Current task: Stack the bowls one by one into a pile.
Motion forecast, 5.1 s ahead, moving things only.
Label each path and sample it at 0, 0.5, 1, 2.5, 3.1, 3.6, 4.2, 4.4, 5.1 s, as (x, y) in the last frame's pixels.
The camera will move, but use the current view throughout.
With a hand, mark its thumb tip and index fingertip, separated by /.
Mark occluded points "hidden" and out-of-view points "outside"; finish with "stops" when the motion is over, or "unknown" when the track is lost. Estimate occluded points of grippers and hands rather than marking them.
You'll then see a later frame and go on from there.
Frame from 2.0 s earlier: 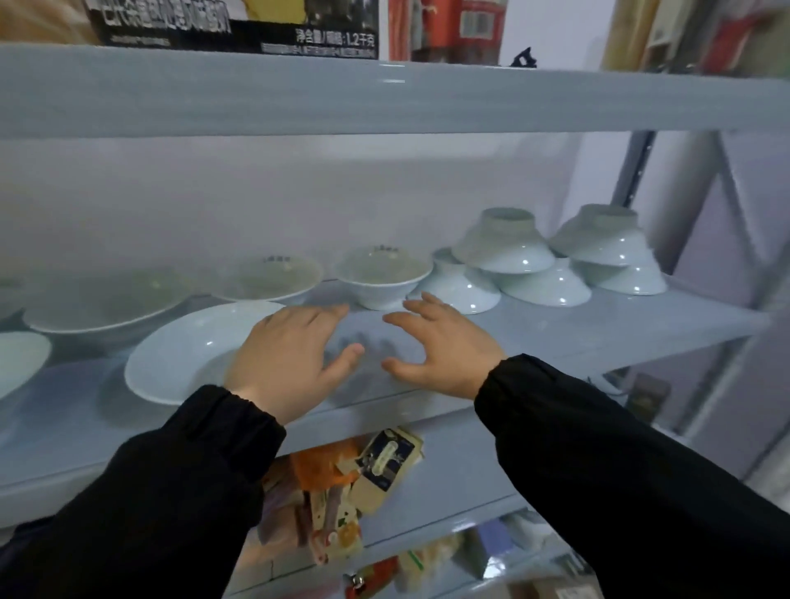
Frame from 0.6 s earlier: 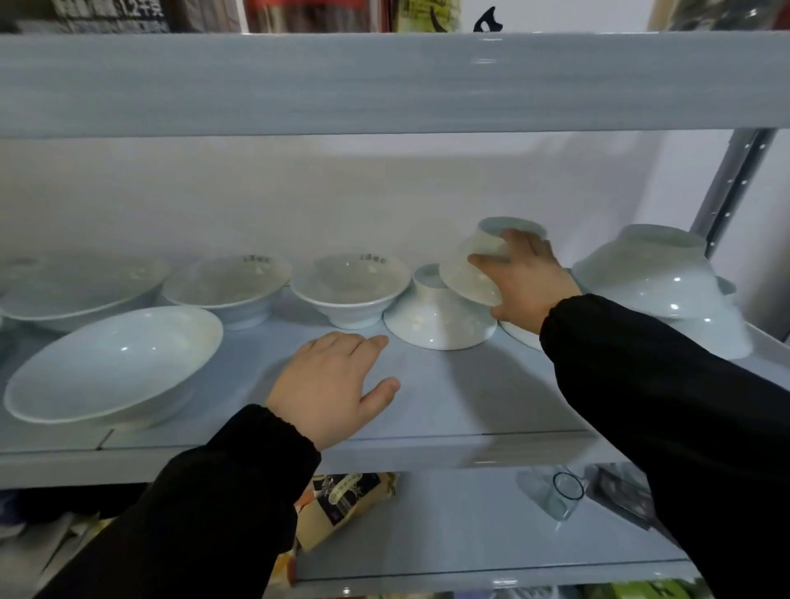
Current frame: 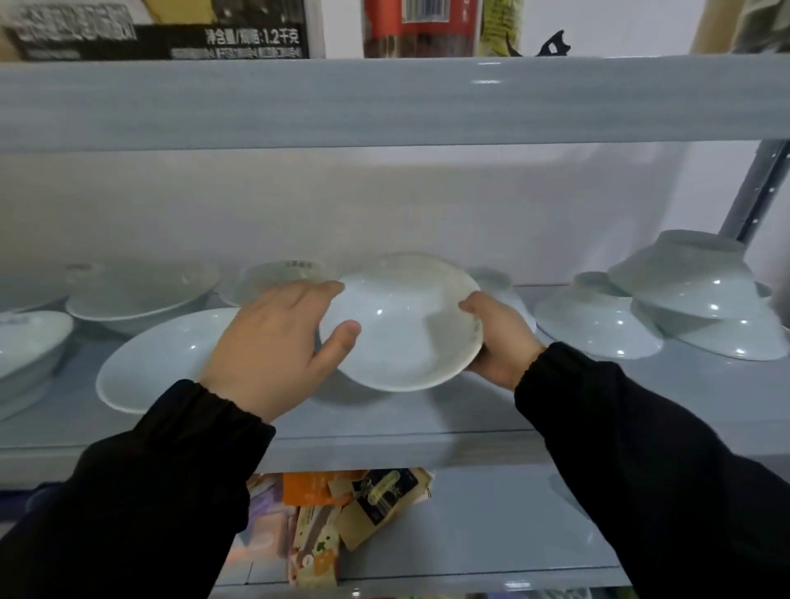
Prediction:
white ceramic bowl: (401, 324) (380, 359) (349, 360) stops
white ceramic bowl: (500, 294) (500, 294) (500, 294) (512, 321) (559, 380) (537, 309) (533, 323) (517, 316) (513, 298)
left hand: (350, 321)/(335, 290) (357, 354)/(349, 322) (427, 374)/(417, 339) (540, 347)/(520, 286) (551, 462)/(562, 356) (573, 307)/(513, 289) (555, 357)/(541, 306) (582, 400)/(556, 339) (547, 362)/(538, 312)
right hand: (459, 308)/(444, 299) (420, 348)/(407, 345) (469, 329)/(481, 294) (587, 360)/(575, 313) (591, 330)/(571, 292) (635, 274)/(610, 236) (581, 321)/(563, 283) (588, 320)/(570, 281) (633, 331)/(615, 290)

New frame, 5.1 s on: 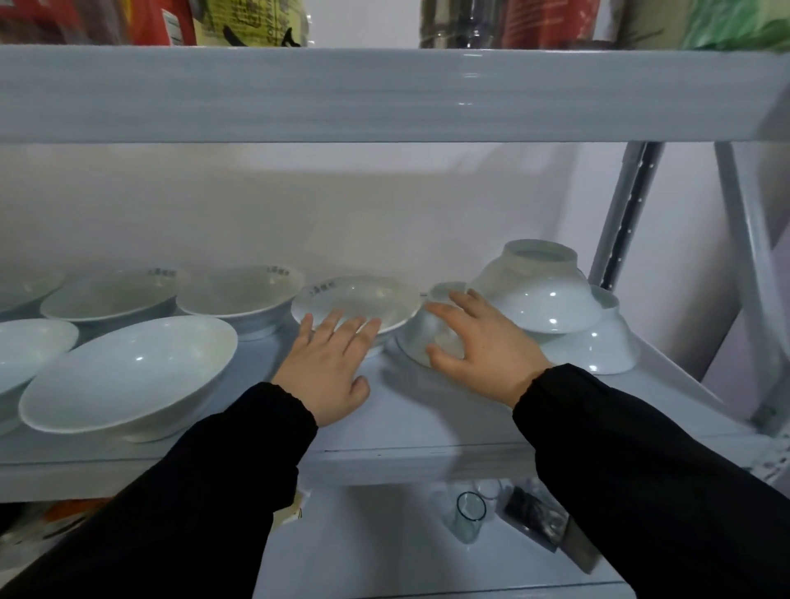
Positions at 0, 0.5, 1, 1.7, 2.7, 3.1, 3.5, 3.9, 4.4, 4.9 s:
white ceramic bowl: (357, 309) (366, 291) stops
white ceramic bowl: (536, 288) (536, 288) (530, 287) (368, 292) (315, 376) (315, 366) stops
white ceramic bowl: (599, 342) (599, 342) (599, 342) (599, 342) (599, 342) (599, 342) (599, 342) (599, 342) (601, 328) (622, 370)
left hand: (360, 377)/(367, 323) (463, 366)/(458, 308) (468, 382)/(456, 326) (293, 399)/(284, 336) (247, 454)/(249, 387) (262, 450)/(263, 385) (347, 443)/(346, 371) (503, 433)/(486, 366) (578, 407)/(547, 353) (562, 403)/(534, 352)
right hand: (428, 345)/(430, 302) (508, 344)/(506, 285) (540, 329)/(513, 278) (425, 294)/(429, 259) (382, 379)/(383, 334) (377, 349)/(377, 328) (431, 383)/(459, 314) (548, 407)/(553, 333) (591, 368)/(590, 298) (596, 417)/(595, 330)

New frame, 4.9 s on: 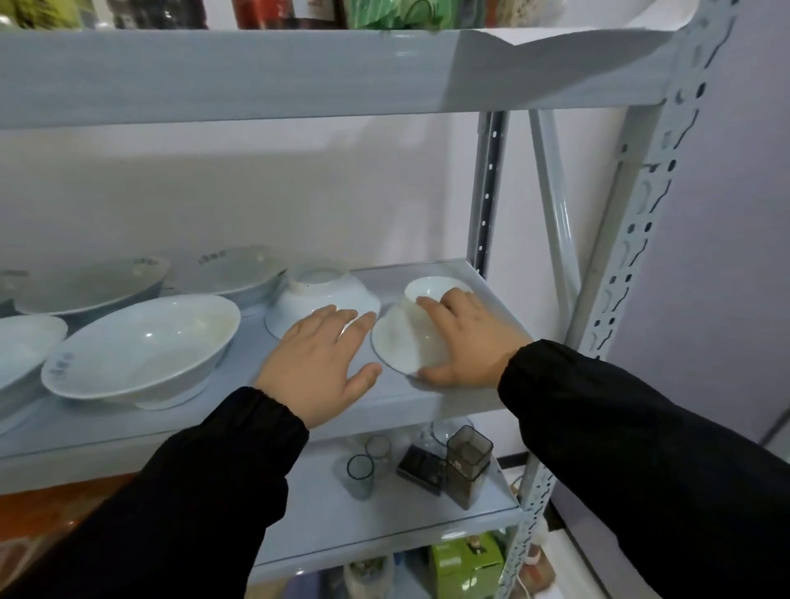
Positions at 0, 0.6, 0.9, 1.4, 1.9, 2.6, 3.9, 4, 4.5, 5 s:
white ceramic bowl: (430, 327) (417, 349) (445, 269) (458, 277) (441, 266) stops
white ceramic bowl: (321, 301) (321, 301) (321, 301) (321, 301) (321, 301) (342, 345) (323, 280) (325, 299) (347, 330) (351, 328)
left hand: (373, 362)/(362, 318) (374, 374)/(368, 328) (347, 339)/(335, 298) (355, 355)/(341, 320) (352, 343)/(327, 302) (357, 426)/(343, 323) (291, 283)/(290, 272) (290, 305)/(294, 296) (300, 339)/(302, 339) (346, 363)/(318, 314)
right hand: (415, 371)/(422, 294) (432, 409)/(419, 303) (475, 260)/(490, 232) (487, 294)/(487, 281) (460, 263)/(499, 235) (408, 357)/(402, 304) (405, 316)/(403, 267) (400, 322)/(398, 273) (378, 345)/(375, 298) (377, 344)/(381, 297)

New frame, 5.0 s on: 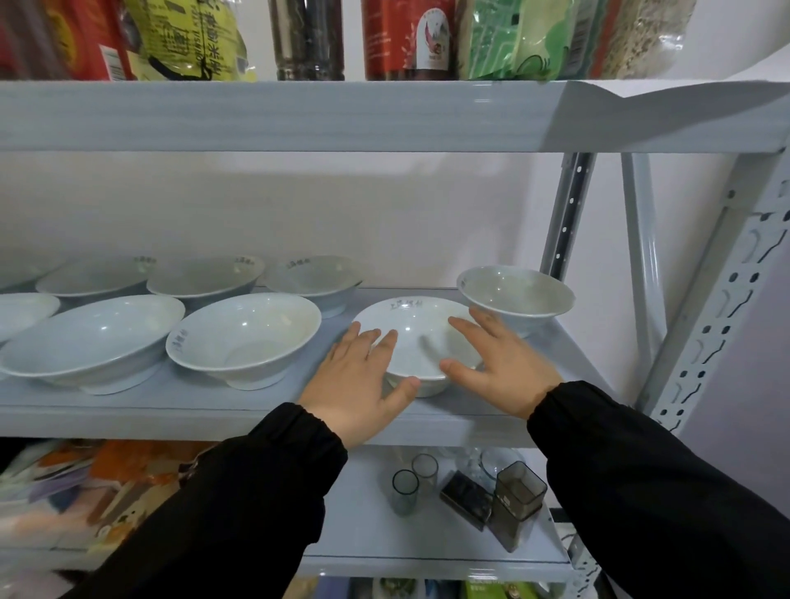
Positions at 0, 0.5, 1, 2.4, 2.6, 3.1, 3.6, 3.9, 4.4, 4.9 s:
left hand: (414, 374)/(392, 324) (312, 348)/(289, 290) outside outside outside outside outside outside outside outside
right hand: (446, 360)/(452, 317) (378, 352)/(371, 298) (56, 434)/(77, 342) outside outside outside outside outside outside outside

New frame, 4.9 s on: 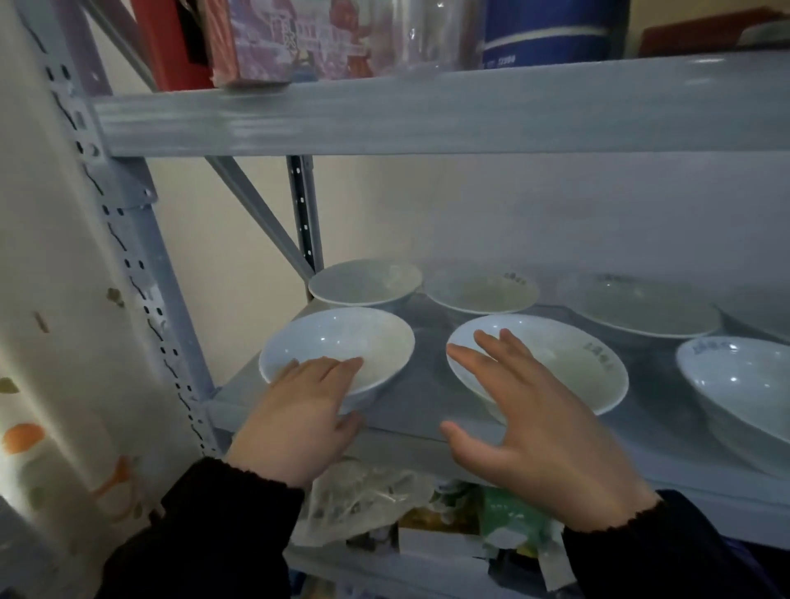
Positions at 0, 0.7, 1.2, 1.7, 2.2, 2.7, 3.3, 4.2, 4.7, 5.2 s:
white ceramic bowl: (338, 354) (314, 283) (369, 246) (363, 281) (359, 288) (346, 319) (338, 320) stops
white ceramic bowl: (365, 285) (365, 285) (365, 285) (365, 285) (371, 319) (358, 356) (339, 358) stops
white ceramic bowl: (538, 368) (538, 368) (538, 368) (538, 368) (538, 368) (538, 368) (533, 366) (522, 245) (474, 280) (478, 280)
left hand: (358, 416)/(355, 367) (299, 338)/(330, 313) (363, 270)/(383, 253) (377, 304)/(365, 305) (351, 320)/(359, 317) (346, 364)/(351, 352) (425, 377)/(419, 324) (440, 372)/(425, 327) (434, 375)/(419, 336) (503, 382)/(503, 348)
right hand: (439, 423)/(445, 331) (450, 394)/(448, 319) (463, 391)/(467, 310) (439, 372)/(440, 307) (431, 375)/(433, 312) (471, 397)/(473, 335) (507, 408)/(514, 420) (524, 276)/(539, 285) (497, 306)/(489, 304) (491, 300)/(490, 309)

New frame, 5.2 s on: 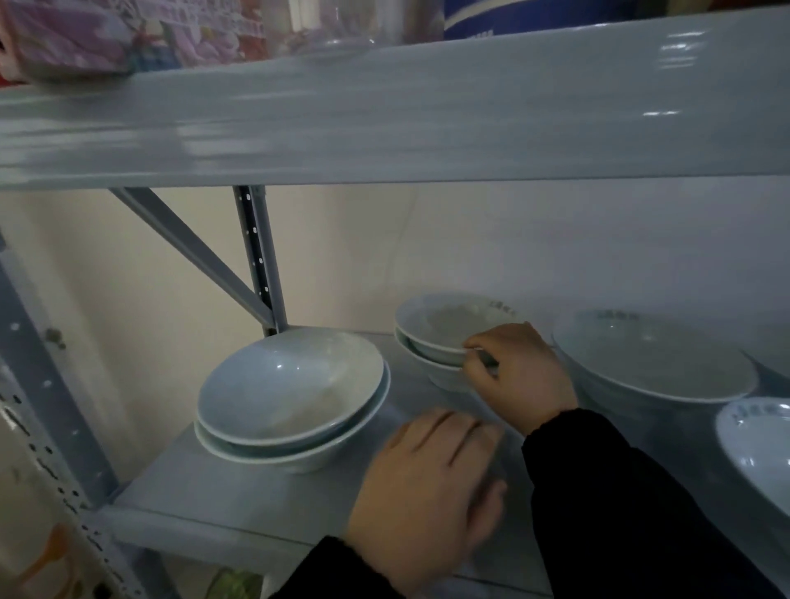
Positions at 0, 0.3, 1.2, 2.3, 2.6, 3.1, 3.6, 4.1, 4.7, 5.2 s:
white ceramic bowl: (760, 455) (760, 455) (760, 455) (757, 389) (570, 309) (331, 318) (313, 351) (299, 353) stops
left hand: (497, 482)/(494, 429) (476, 464)/(462, 414) (534, 488)/(506, 428) (514, 505)/(485, 444) (461, 563)/(435, 476) outside/(242, 528) outside/(220, 519) (399, 533)/(392, 456) (691, 450)/(664, 396) (630, 407)/(635, 392)
right hand: (475, 355)/(475, 365) (488, 386)/(485, 356) (602, 516)/(584, 451) outside (615, 437)/(646, 448) (295, 398)/(319, 401) (274, 438)/(299, 429) (481, 440)/(485, 352) outside/(756, 425) (749, 468)/(715, 418)

